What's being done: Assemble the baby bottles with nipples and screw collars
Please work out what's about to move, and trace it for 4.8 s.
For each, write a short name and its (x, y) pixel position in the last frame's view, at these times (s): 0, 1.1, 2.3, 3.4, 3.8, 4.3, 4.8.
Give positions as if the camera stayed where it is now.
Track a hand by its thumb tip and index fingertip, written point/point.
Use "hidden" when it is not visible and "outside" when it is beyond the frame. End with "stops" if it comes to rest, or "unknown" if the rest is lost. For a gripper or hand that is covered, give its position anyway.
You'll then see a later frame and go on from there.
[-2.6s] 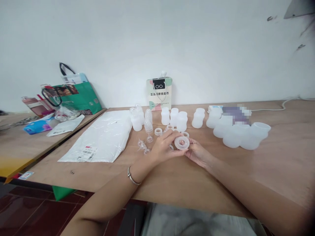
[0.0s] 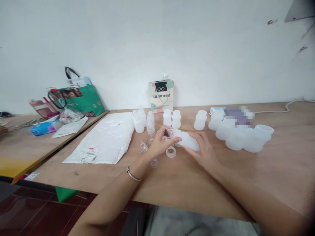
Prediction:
clear silicone nipple: (169, 132) (175, 126) stops
frosted baby bottle: (187, 141) (186, 144) (186, 150) (186, 145) (185, 144) (184, 148) (181, 147)
left hand: (179, 138)/(174, 132) (176, 133)/(173, 120) (176, 134)/(181, 128) (177, 135)/(179, 129) (176, 134)/(181, 130) (177, 134)/(181, 135) (166, 124)/(169, 123)
right hand: (185, 146)/(186, 135) (183, 145)/(182, 137) (185, 143)/(178, 149) (182, 144)/(179, 138) (184, 143)/(179, 142) (182, 145)/(177, 146) (182, 144)/(176, 140)

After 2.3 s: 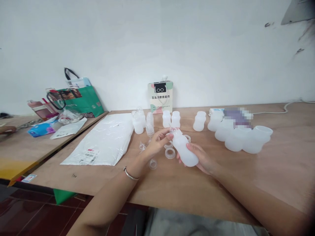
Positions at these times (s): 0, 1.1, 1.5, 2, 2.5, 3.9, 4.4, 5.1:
translucent screw collar: (177, 135) (176, 134) (178, 133) (175, 135) (176, 134) (175, 135) (178, 133) (134, 110)
clear silicone nipple: (173, 130) (173, 130) (175, 128) (173, 130) (174, 128) (173, 131) (176, 129) (132, 106)
frosted baby bottle: (186, 151) (185, 146) (185, 145) (183, 150) (181, 148) (181, 148) (183, 146) (139, 120)
clear dome bottle cap: (150, 117) (150, 117) (150, 117) (150, 117) (150, 117) (172, 131) (176, 129) (132, 106)
left hand: (175, 135)/(180, 129) (177, 136)/(178, 130) (175, 135)/(180, 131) (176, 135)/(180, 136) (165, 125)/(168, 124) (176, 136)/(173, 125) (178, 135)/(176, 123) (146, 119)/(132, 101)
right hand: (184, 144)/(177, 150) (182, 145)/(178, 139) (183, 144)/(178, 143) (182, 146)/(177, 147) (181, 145)/(175, 141) (178, 151)/(181, 144) (178, 149)/(181, 140) (182, 144)/(185, 135)

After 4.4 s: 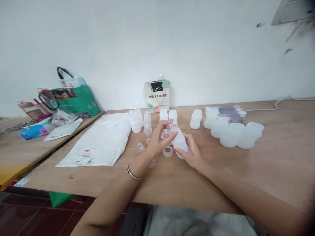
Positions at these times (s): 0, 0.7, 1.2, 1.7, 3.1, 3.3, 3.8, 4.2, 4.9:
translucent screw collar: (175, 132) (131, 109) (131, 121) stops
clear silicone nipple: (173, 127) (128, 105) hidden hidden hidden hidden hidden hidden hidden
frosted baby bottle: (180, 144) (136, 119) (134, 132) stops
clear dome bottle cap: (172, 127) (128, 105) (130, 118) stops
translucent screw collar: (184, 136) (184, 136) (184, 136) (184, 136) (184, 136) (184, 136) (183, 136) (184, 137) (178, 126)
left hand: (174, 134)/(172, 122) (142, 118)/(128, 100) (135, 127)/(126, 113) (135, 127)/(127, 116) (160, 117)/(160, 115) (150, 115)/(150, 112) (156, 131)/(156, 132) (150, 140)/(153, 141) (151, 134)/(154, 131)
right hand: (175, 147)/(178, 138) (179, 142)/(182, 133) (180, 139)/(182, 133) (181, 139)/(180, 137) (182, 125)/(179, 128) (183, 127)/(181, 129) (178, 138)/(178, 138) (183, 141)/(178, 139) (182, 122)/(176, 120)

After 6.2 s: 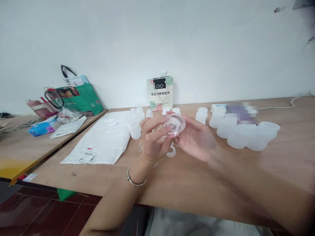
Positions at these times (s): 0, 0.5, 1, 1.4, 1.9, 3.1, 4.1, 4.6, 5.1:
translucent screw collar: (175, 124) (175, 128) (176, 133) (176, 135) (177, 135) (174, 140) (172, 136) (173, 135) (171, 132)
clear silicone nipple: (171, 125) (173, 128) (175, 133) (175, 135) (176, 135) (174, 140) (173, 134) (172, 133) (170, 130)
left hand: (172, 132)/(168, 129) (175, 133)/(174, 126) (178, 139)/(177, 131) (178, 140)/(176, 134) (179, 140)/(177, 135) (182, 145)/(175, 135) (176, 142)/(173, 132) (177, 140)/(172, 132) (175, 136)/(171, 130)
right hand: (180, 116)/(172, 112) (180, 120)/(174, 117) (181, 128)/(177, 127) (180, 132)/(175, 131) (176, 139)/(175, 133) (175, 146)/(174, 140) (178, 134)/(178, 134) (177, 120)/(185, 112) unknown

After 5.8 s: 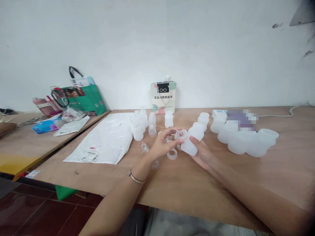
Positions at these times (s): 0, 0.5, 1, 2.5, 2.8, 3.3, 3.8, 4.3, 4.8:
clear silicone nipple: (181, 134) (181, 137) (181, 137) (172, 130) (176, 125) (178, 125) (175, 128) (174, 130) (174, 131)
frosted baby bottle: (193, 139) (192, 140) (192, 139) (185, 145) (186, 146) (187, 144) (186, 145) (185, 147) (188, 152)
left hand: (183, 142)/(182, 133) (180, 138)/(181, 137) (180, 137)/(181, 137) (178, 136)/(175, 132) (176, 134)/(174, 123) (170, 127)/(168, 124) (175, 132)/(172, 132) (177, 133)/(179, 134) (177, 134)/(178, 141)
right hand: (188, 136)/(185, 134) (187, 139)/(182, 133) (187, 139)/(184, 134) (181, 150)/(184, 142) (181, 147)/(183, 140) (182, 147)/(185, 138) (180, 148)/(185, 138) (181, 148)/(181, 137) (187, 145)/(181, 153)

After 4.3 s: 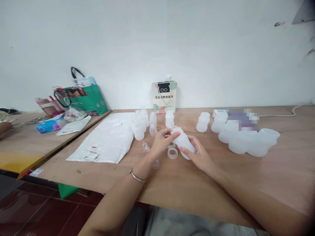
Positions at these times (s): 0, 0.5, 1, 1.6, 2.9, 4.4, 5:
translucent screw collar: (178, 134) (178, 135) (173, 137) (172, 138) (170, 129) (133, 127) (133, 129)
clear silicone nipple: (175, 129) (174, 131) (171, 131) (171, 133) (168, 124) hidden hidden
frosted baby bottle: (185, 146) (187, 151) (179, 153) (179, 152) (176, 142) (135, 134) (135, 138)
clear dome bottle cap: (153, 117) (153, 117) (153, 118) (156, 119) (168, 123) (131, 123) (132, 125)
left hand: (178, 132)/(179, 133) (178, 133)/(179, 140) (158, 124)/(157, 120) (153, 120)/(150, 113) (174, 139)/(170, 118) (141, 128)/(137, 120) (168, 135)/(171, 136)
right hand: (181, 147)/(181, 136) (188, 144)/(181, 152) (179, 153)/(174, 146) (178, 153)/(175, 144) (182, 151)/(182, 138) (184, 143)/(181, 146) (176, 160)/(175, 157)

